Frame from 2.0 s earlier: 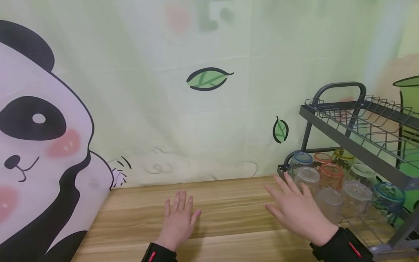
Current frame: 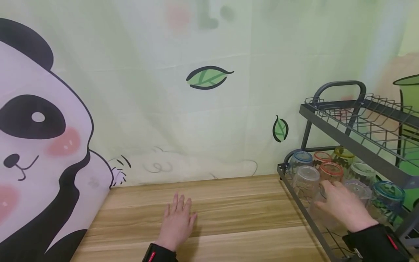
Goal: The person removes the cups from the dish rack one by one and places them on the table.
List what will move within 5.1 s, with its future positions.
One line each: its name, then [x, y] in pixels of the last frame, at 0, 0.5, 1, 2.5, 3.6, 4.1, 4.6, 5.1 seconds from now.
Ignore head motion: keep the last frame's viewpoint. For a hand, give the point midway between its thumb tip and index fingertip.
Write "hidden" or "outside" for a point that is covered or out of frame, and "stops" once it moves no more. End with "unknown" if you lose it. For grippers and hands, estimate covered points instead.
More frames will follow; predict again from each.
frosted translucent cup: [323, 210] [323, 210] [323, 204] [267, 198] [249, 201] [241, 206] [218, 208] [188, 199]
left hand: [193, 200] [202, 201] [222, 202] [235, 194] [232, 190] [225, 194] [204, 194] [178, 185]
right hand: [307, 188] [308, 188] [308, 184] [259, 180] [245, 183] [243, 187] [244, 197] [242, 210]

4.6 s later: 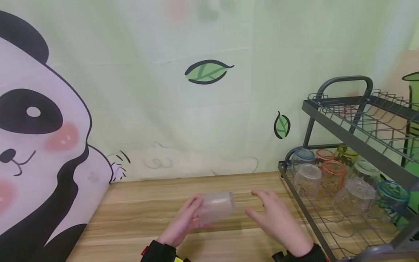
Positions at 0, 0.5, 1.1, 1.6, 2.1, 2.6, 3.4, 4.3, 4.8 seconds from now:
frosted translucent cup: [215, 207] [186, 197] [158, 191] [145, 192] [141, 192] stops
left hand: [203, 191] [177, 182] [154, 176] [146, 174] [146, 176] [149, 178] [162, 170] [227, 193] [251, 206]
right hand: [243, 195] [241, 208] [240, 214] [243, 221] [240, 227] [239, 231] [253, 218] [289, 172] [293, 166]

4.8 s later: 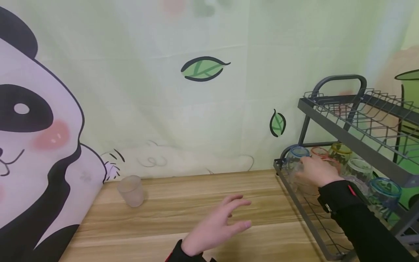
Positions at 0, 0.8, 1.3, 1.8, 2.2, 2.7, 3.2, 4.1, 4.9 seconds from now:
small clear cup: [301, 178] [301, 178] [300, 177] [293, 170] [267, 169] [243, 180] [230, 188] [231, 187] [224, 189]
left hand: [247, 204] [261, 199] [263, 201] [253, 194] [233, 179] [217, 174] [213, 175] [214, 177] [208, 179]
right hand: [288, 164] [288, 165] [288, 165] [281, 156] [259, 157] [238, 166] [227, 173] [226, 173] [222, 178]

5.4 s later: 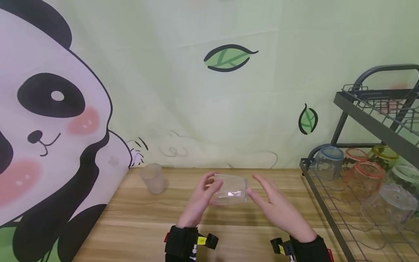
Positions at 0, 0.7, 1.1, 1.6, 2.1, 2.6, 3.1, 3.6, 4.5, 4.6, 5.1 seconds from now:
small clear cup: [229, 189] [199, 181] [185, 176] [179, 177] stops
left hand: [217, 173] [201, 166] [190, 163] [187, 166] [187, 167] [187, 168] [187, 167] [195, 156] [235, 173] [241, 176] [249, 180]
right hand: [244, 177] [245, 182] [247, 182] [253, 183] [268, 185] [279, 184] unknown

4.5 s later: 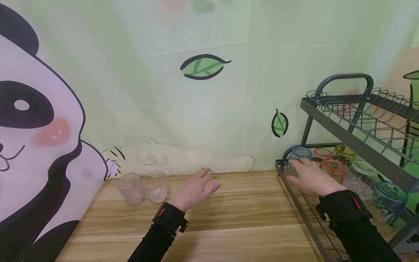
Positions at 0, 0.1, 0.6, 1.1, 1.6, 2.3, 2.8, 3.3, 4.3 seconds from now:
blue tinted cup: [299, 159] [299, 159] [295, 160] [294, 161] [295, 162] [298, 163] [287, 149] [248, 155] [213, 179]
left hand: [216, 177] [221, 180] [228, 183] [234, 183] [233, 184] [230, 185] [228, 183] [222, 177] [205, 170]
right hand: [279, 167] [278, 163] [278, 155] [284, 151] [284, 153] [283, 154] [275, 141] [239, 149] [209, 170]

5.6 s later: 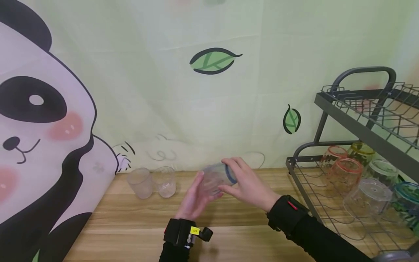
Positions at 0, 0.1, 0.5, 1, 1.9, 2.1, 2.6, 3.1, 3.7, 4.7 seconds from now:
blue tinted cup: [219, 179] [219, 178] [220, 179] [216, 183] [193, 177] [191, 179] [190, 180] stops
left hand: [206, 167] [205, 167] [207, 165] [210, 168] [199, 166] [196, 168] stops
right hand: [217, 171] [218, 171] [224, 173] [235, 180] [251, 179] [250, 180] [252, 181] [262, 174] [277, 166] [307, 170]

